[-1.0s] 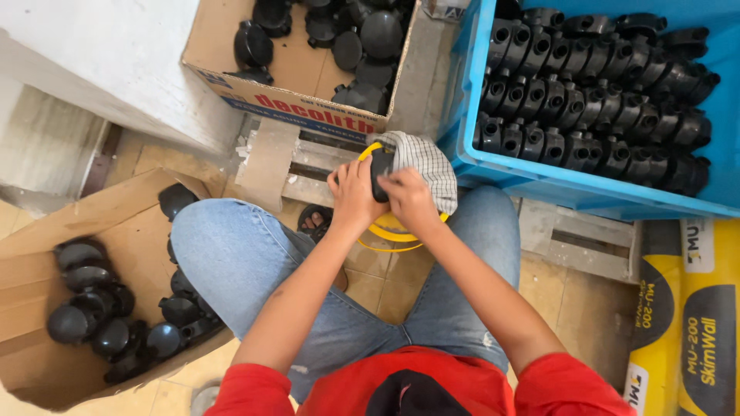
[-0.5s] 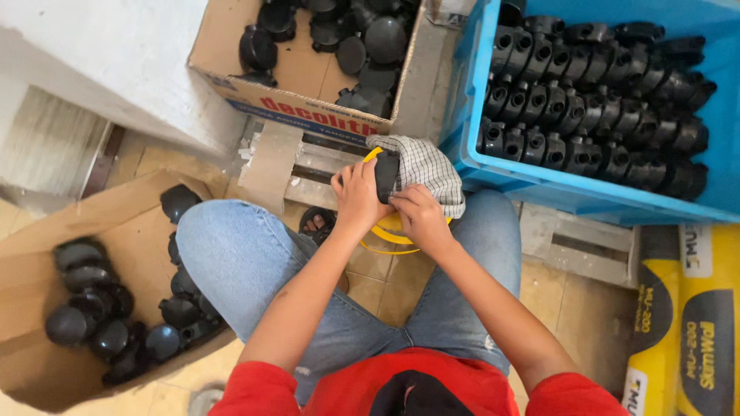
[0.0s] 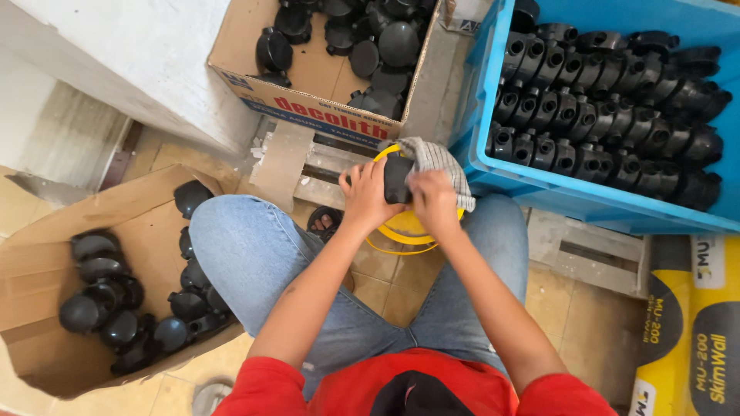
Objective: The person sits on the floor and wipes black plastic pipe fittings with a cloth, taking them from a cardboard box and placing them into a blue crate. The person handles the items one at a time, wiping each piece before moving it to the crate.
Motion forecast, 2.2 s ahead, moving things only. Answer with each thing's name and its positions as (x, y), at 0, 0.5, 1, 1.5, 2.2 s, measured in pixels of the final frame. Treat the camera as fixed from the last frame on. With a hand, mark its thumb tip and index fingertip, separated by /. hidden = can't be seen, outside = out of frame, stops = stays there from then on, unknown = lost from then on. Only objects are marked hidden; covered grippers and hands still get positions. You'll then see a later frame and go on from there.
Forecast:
right hand: (415, 186)/(409, 184) (410, 168)/(414, 159) (412, 161)/(413, 154) (402, 164)/(407, 158) (406, 163)/(412, 158)

